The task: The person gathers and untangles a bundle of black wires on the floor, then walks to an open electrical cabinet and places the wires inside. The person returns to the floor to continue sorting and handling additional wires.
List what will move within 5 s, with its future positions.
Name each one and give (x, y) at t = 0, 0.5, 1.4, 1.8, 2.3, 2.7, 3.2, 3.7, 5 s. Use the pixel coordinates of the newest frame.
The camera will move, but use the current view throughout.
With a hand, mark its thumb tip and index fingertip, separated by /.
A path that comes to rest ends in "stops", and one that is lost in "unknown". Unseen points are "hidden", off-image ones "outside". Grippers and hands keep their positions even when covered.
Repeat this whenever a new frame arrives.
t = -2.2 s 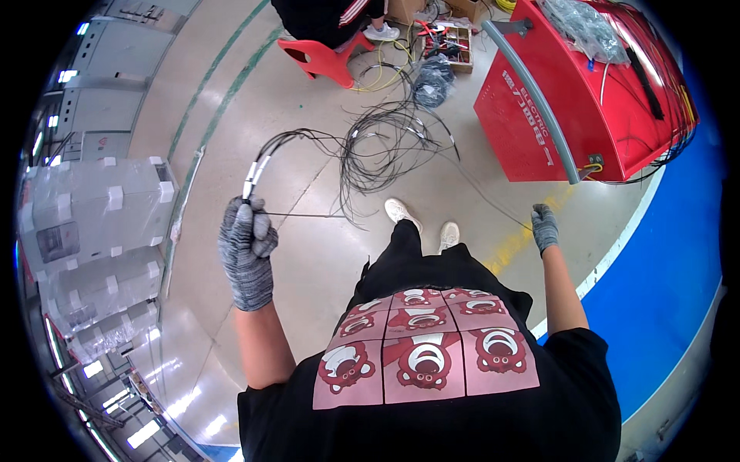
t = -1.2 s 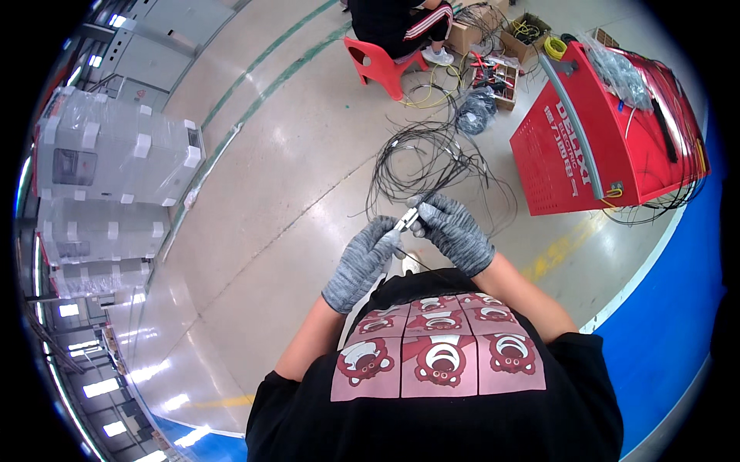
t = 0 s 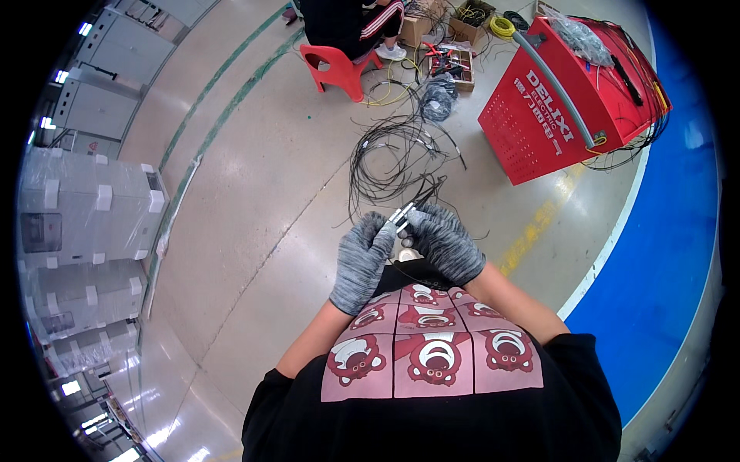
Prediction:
bundle of black wires with white sleeves: (402, 216) (407, 217) (423, 203) (417, 202) (429, 207) (430, 206) (450, 202) (447, 184) (447, 177)
left hand: (392, 229)/(391, 235) (394, 229)/(391, 236) (400, 226)/(398, 234) (396, 232)/(393, 239) (404, 237)/(401, 244) (414, 229)/(417, 227) (425, 240)/(423, 246) (436, 212)/(439, 212) (443, 214)/(446, 223)
right hand: (412, 214)/(402, 217) (420, 202)/(407, 212) (425, 208)/(418, 212) (420, 211)/(413, 214) (428, 205)/(408, 210) (424, 210)/(403, 211) (449, 196)/(430, 198) (444, 185)/(419, 190) (443, 158)/(434, 170)

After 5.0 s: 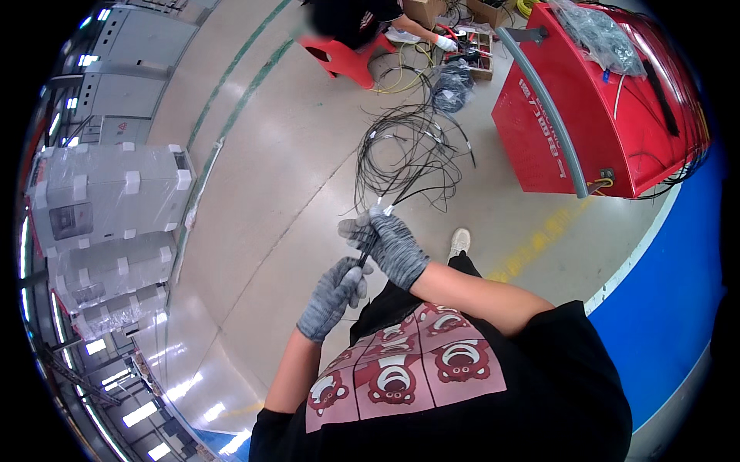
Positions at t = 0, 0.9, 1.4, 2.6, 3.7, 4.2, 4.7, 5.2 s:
bundle of black wires with white sleeves: (375, 229) (385, 203) (395, 205) (408, 221) (370, 215) (391, 227) (392, 214) (345, 189)
left hand: (358, 271)/(369, 274) (371, 230)/(376, 234) (386, 216)/(386, 221) (395, 238)/(400, 229) (349, 230)/(358, 231) (320, 259)/(320, 254) (278, 268)/(282, 273) (303, 256)/(309, 246)
right hand: (376, 206)/(362, 221) (400, 188)/(376, 189) (412, 183)/(398, 193) (400, 230)/(385, 231) (388, 197)/(369, 196) (459, 188)/(446, 189) (463, 174)/(446, 180) (376, 157)/(360, 167)

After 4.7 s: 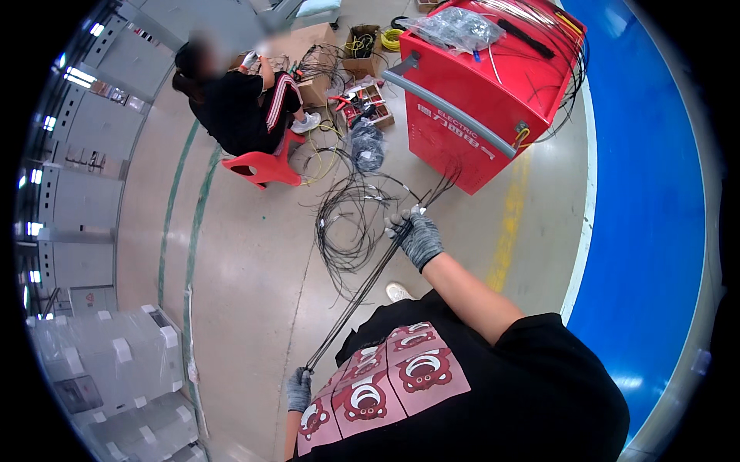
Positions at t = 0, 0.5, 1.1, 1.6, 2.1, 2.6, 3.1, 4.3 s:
bundle of black wires with white sleeves: (378, 269) (333, 257) (352, 265) (327, 264) (326, 243) (337, 221) (342, 216) (351, 211)
left hand: (303, 371)/(309, 374) (322, 344)/(322, 335) (348, 292)/(346, 280) (332, 299)/(338, 295) (326, 267)/(335, 269) (344, 245)/(350, 244) (349, 238)/(354, 239) (350, 232)/(356, 237)
right hand: (416, 203)/(406, 214) (345, 219)/(337, 233) (353, 250)/(345, 261) (323, 254)/(316, 271) (320, 211)/(313, 221) (320, 211)/(326, 214) (339, 205)/(338, 210) (350, 205)/(347, 207)

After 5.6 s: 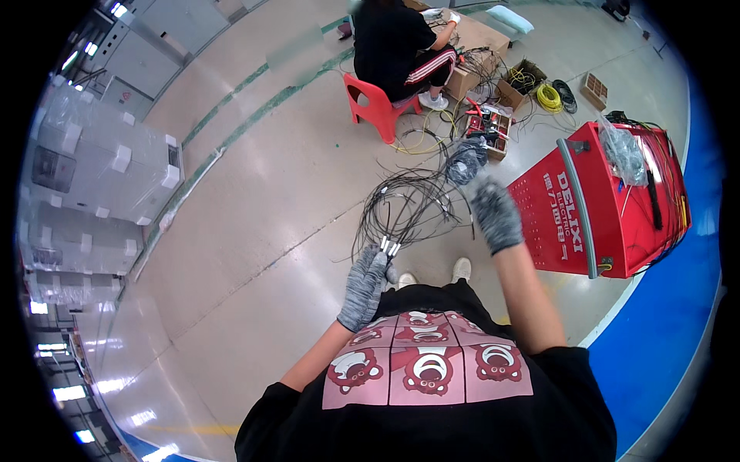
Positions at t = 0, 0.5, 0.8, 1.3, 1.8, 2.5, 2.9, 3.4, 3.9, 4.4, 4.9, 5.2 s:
bundle of black wires with white sleeves: (390, 247) (405, 233) (426, 216) (437, 229) (444, 222) (460, 194) (495, 211) (599, 254) (584, 222) (598, 228) (565, 201) (551, 207)
black cable tie: hidden hidden hidden hidden hidden hidden hidden hidden hidden (591, 221) (590, 216) (568, 217)
left hand: (385, 256)/(391, 263) (400, 248)/(408, 254) (411, 243)/(418, 249) (409, 261)/(410, 262) (381, 276)/(381, 276) (450, 201)/(465, 193) (493, 219)/(493, 217) (580, 264)/(573, 272) (584, 232)/(581, 235) (600, 234)/(591, 220) (567, 207)/(569, 206) (552, 215)/(548, 211)
right hand: (492, 185)/(489, 181) (404, 241)/(389, 234) (421, 221)/(402, 221) (465, 188)/(450, 195) (497, 165)/(486, 171) (441, 231)/(424, 245) (498, 232)/(495, 212) (616, 256)/(604, 249) (630, 204)/(632, 201) (602, 231)/(598, 230) (604, 232)/(608, 229) (573, 227)/(575, 223)

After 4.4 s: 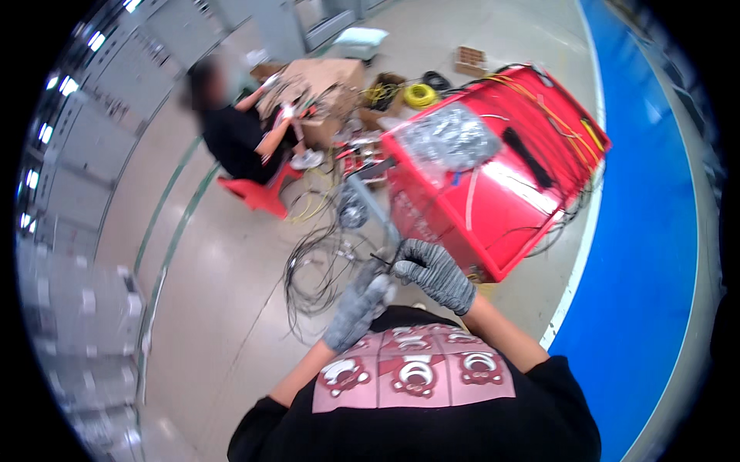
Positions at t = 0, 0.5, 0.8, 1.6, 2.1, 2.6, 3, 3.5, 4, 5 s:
bundle of black wires with white sleeves: (387, 268) (325, 266) (318, 276) (323, 295) (402, 340) (566, 364) (611, 336) (648, 253) (660, 187) (592, 64)
black cable tie: (383, 261) (341, 275) (317, 288) hidden hidden hidden hidden (657, 264) (647, 174) (601, 63)
left hand: (382, 278)/(384, 258) (323, 274)/(337, 265) (316, 285)/(323, 277) (316, 309)/(320, 291) (404, 354)/(404, 341) (561, 374)/(560, 371) (609, 346)/(607, 339) (650, 260)/(646, 258) (663, 191)/(658, 188) (595, 68)/(590, 65)
right hand: (401, 265)/(402, 262) (369, 282)/(369, 278) (324, 295)/(329, 289) (316, 315)/(325, 313) (402, 358)/(405, 355) (572, 389)/(569, 387) (617, 346)/(614, 347) (666, 273)/(662, 268) (674, 193)/(672, 190) (606, 62)/(604, 66)

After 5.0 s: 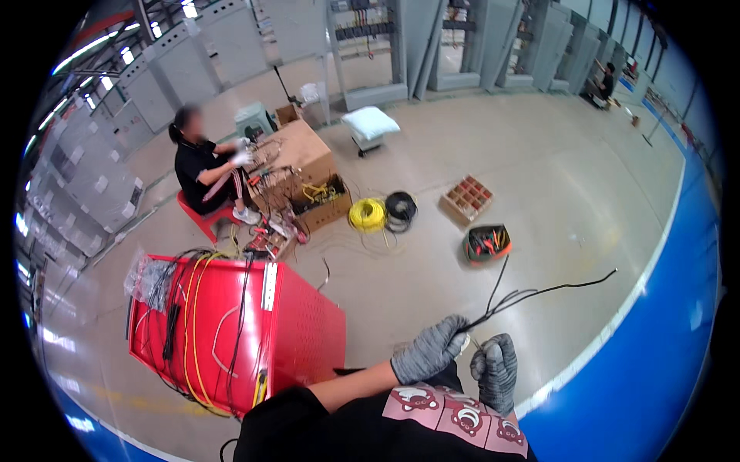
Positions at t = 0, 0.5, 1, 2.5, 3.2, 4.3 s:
bundle of black wires with white sleeves: (469, 327) (475, 181) (436, 105) (412, 27) (391, 28) (383, 22)
left hand: (463, 340)/(464, 326) (474, 197)/(467, 193) (432, 117)/(428, 111) (412, 33)/(412, 33) (393, 30)/(389, 31) (384, 25)/(380, 24)
right hand: (492, 347)/(485, 349) (491, 186)/(483, 188) (438, 102)/(435, 108) (416, 21)/(416, 27) (393, 24)/(394, 29) (384, 19)/(382, 22)

